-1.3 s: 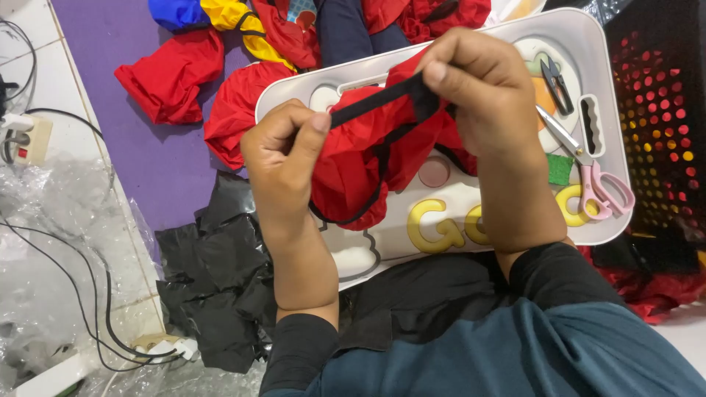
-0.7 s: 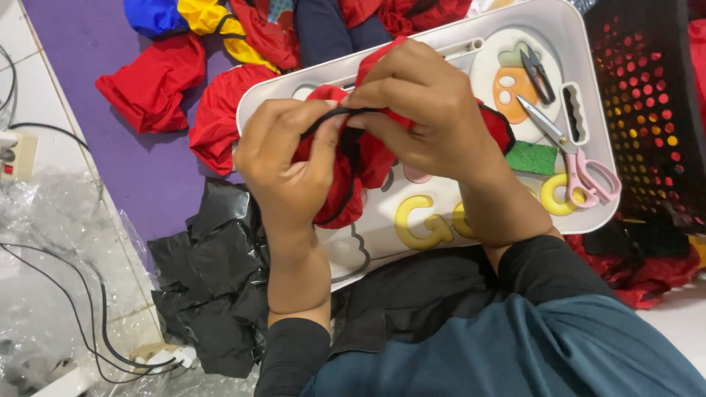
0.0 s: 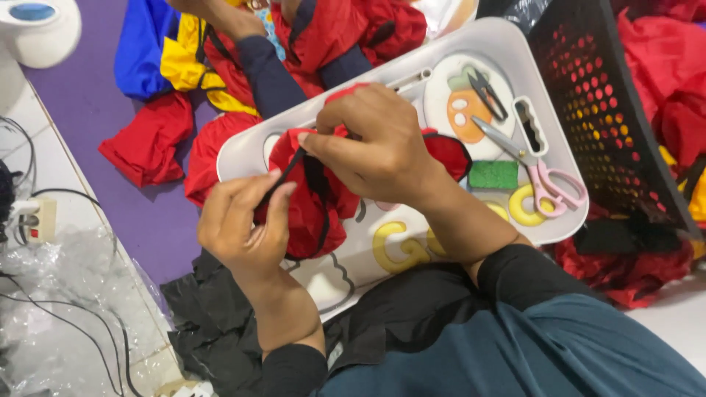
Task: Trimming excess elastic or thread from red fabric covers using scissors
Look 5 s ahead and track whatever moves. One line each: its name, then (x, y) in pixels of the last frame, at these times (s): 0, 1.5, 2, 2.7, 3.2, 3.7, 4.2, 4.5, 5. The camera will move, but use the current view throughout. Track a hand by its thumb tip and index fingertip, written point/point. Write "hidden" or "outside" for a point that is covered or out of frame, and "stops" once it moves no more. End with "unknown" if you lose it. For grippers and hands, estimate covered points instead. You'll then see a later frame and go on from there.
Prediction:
red fabric cover with black elastic trim: (320, 193) (309, 160) (304, 166) (310, 173) (304, 185) (305, 182) (295, 178) (300, 166) (301, 162)
left hand: (293, 180)/(275, 175) (316, 210)/(300, 153) (250, 174)/(246, 193) (276, 177)/(273, 173) (236, 192)/(248, 194) (266, 197)/(266, 192) (288, 168)/(279, 161) (254, 169)/(244, 174) (248, 181)/(240, 206)
right hand: (304, 135)/(314, 141) (344, 119)/(335, 123) (353, 111)/(350, 128) (346, 113)/(345, 115) (363, 108)/(357, 114) (354, 108)/(352, 110) (300, 170)/(287, 153) (344, 107)/(340, 116) (349, 93)/(359, 95)

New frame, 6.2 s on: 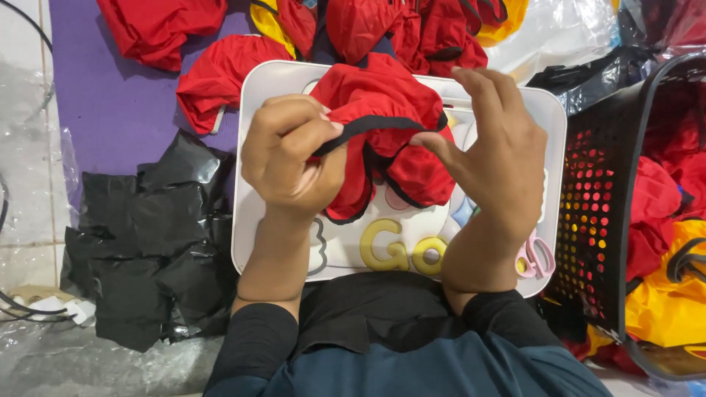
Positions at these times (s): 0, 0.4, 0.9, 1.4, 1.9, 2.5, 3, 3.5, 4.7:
red fabric cover with black elastic trim: (381, 130) (383, 132) (385, 136) (383, 134) (380, 134) (382, 136) (386, 137) (399, 135) (395, 133)
left hand: (340, 121)/(335, 128) (349, 105)/(350, 134) (355, 103)/(362, 99) (333, 107)/(335, 111) (355, 113)/(350, 110) (337, 104)/(342, 110) (368, 117)/(364, 112) (369, 119)/(358, 140) (341, 106)/(343, 84)
right hand: (408, 137)/(459, 72) (434, 101)/(423, 103) (465, 86)/(458, 87) (472, 85)/(475, 85) (433, 105)/(436, 102) (437, 117)/(432, 114) (435, 121)/(431, 115) (466, 97)/(474, 104) (491, 80)/(494, 76)

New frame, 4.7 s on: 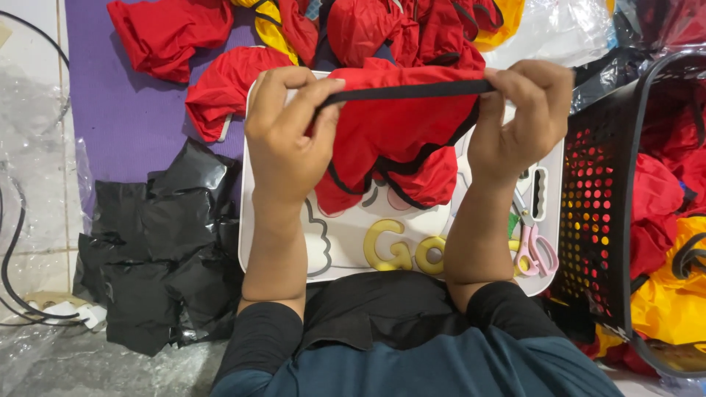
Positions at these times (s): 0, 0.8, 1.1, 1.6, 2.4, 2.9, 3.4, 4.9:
left hand: (338, 105)/(341, 83) (297, 99)/(304, 118) (346, 111)/(342, 107) (353, 118)/(351, 119) (310, 102)/(326, 143) (344, 115)/(336, 110) (321, 106)/(327, 118) (355, 117)/(353, 119)
right hand: (484, 78)/(487, 73) (488, 87)/(487, 84) (443, 99)/(443, 75) (427, 98)/(434, 102) (510, 93)/(494, 99) (452, 86)/(460, 87) (474, 85)/(473, 85) (436, 96)/(445, 97)

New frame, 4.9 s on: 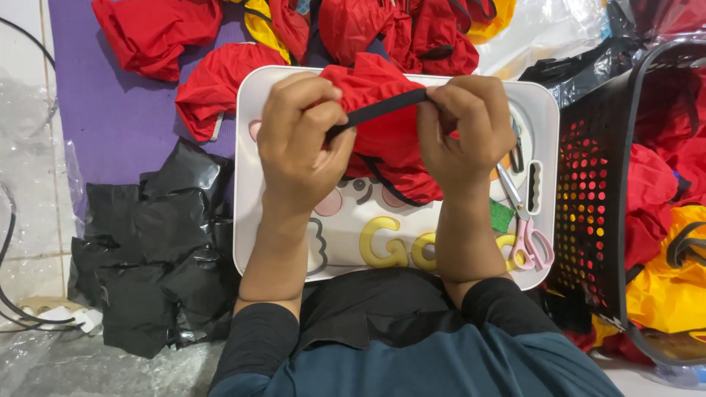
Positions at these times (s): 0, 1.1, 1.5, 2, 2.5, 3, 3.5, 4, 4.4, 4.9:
red fabric cover with black elastic trim: (384, 127) (389, 127) (378, 140) (372, 139) (373, 141) (372, 140) (380, 137) (379, 143) (388, 137) (387, 129)
left hand: (346, 116)/(343, 118) (320, 120)/(315, 112) (306, 123)/(314, 130) (285, 120)/(298, 124) (282, 120)/(295, 123) (295, 116)/(302, 122) (336, 129)/(327, 118) (348, 127)/(352, 115) (355, 124)/(348, 131) (314, 114)/(321, 130)
right hand: (427, 92)/(436, 94) (485, 73)/(497, 87) (467, 104)/(470, 98) (494, 96)/(495, 88) (492, 91)/(494, 88) (453, 85)/(460, 85) (442, 98)/(448, 85) (381, 128)/(400, 99) (425, 102)/(432, 102) (477, 86)/(485, 99)

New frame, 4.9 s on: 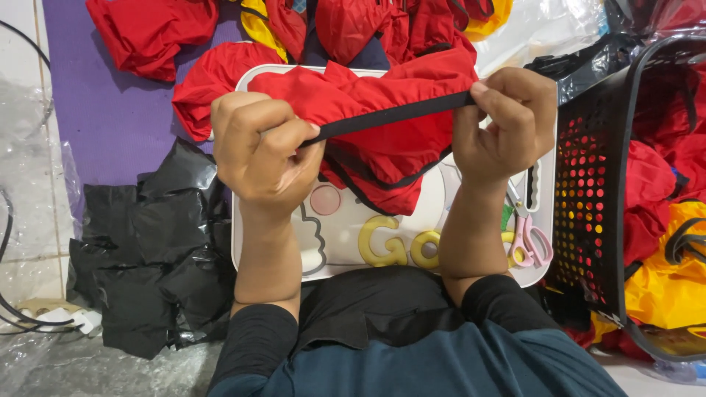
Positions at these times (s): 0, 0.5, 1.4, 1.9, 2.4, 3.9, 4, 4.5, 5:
red fabric cover with black elastic trim: (381, 127) (382, 133) (413, 129) (389, 136) (387, 140) (382, 136) (382, 137) (382, 138) (364, 149)
green scouring pad: (506, 214) (506, 214) (506, 214) (484, 213) (497, 167) (485, 136) (484, 168) (467, 209) (467, 209)
left hand: (306, 113)/(313, 129) (326, 126)/(335, 121) (356, 126)/(352, 111) (374, 124)/(379, 108) (378, 124)/(386, 109) (362, 127)/(365, 105) (370, 133)/(364, 109) (364, 139)/(369, 113) (309, 110)/(312, 101)
right hand: (472, 81)/(479, 95) (468, 87)/(479, 105) (482, 101)/(509, 97) (495, 216)/(493, 188) (498, 177)/(516, 174) (484, 146)/(490, 123) (486, 179)/(487, 162) (420, 156)/(449, 123) (423, 95)/(421, 100)

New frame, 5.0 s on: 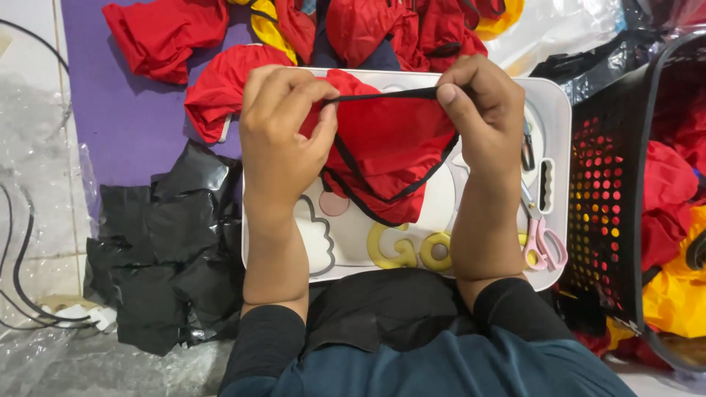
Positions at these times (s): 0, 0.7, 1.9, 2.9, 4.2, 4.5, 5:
red fabric cover with black elastic trim: (384, 143) (411, 135) (392, 154) (400, 152) (395, 142) (396, 126) (398, 123)
left hand: (331, 103)/(335, 94) (355, 129)/(349, 122) (324, 141)/(316, 149) (295, 136)/(308, 123) (358, 128)/(356, 130) (360, 130)/(350, 147) (370, 127)/(346, 151)
right hand: (445, 91)/(443, 96) (543, 80)/(539, 81) (569, 76)/(565, 84) (557, 79)/(551, 88) (467, 97)/(480, 116) (495, 102)/(515, 131) (491, 107)/(514, 134)

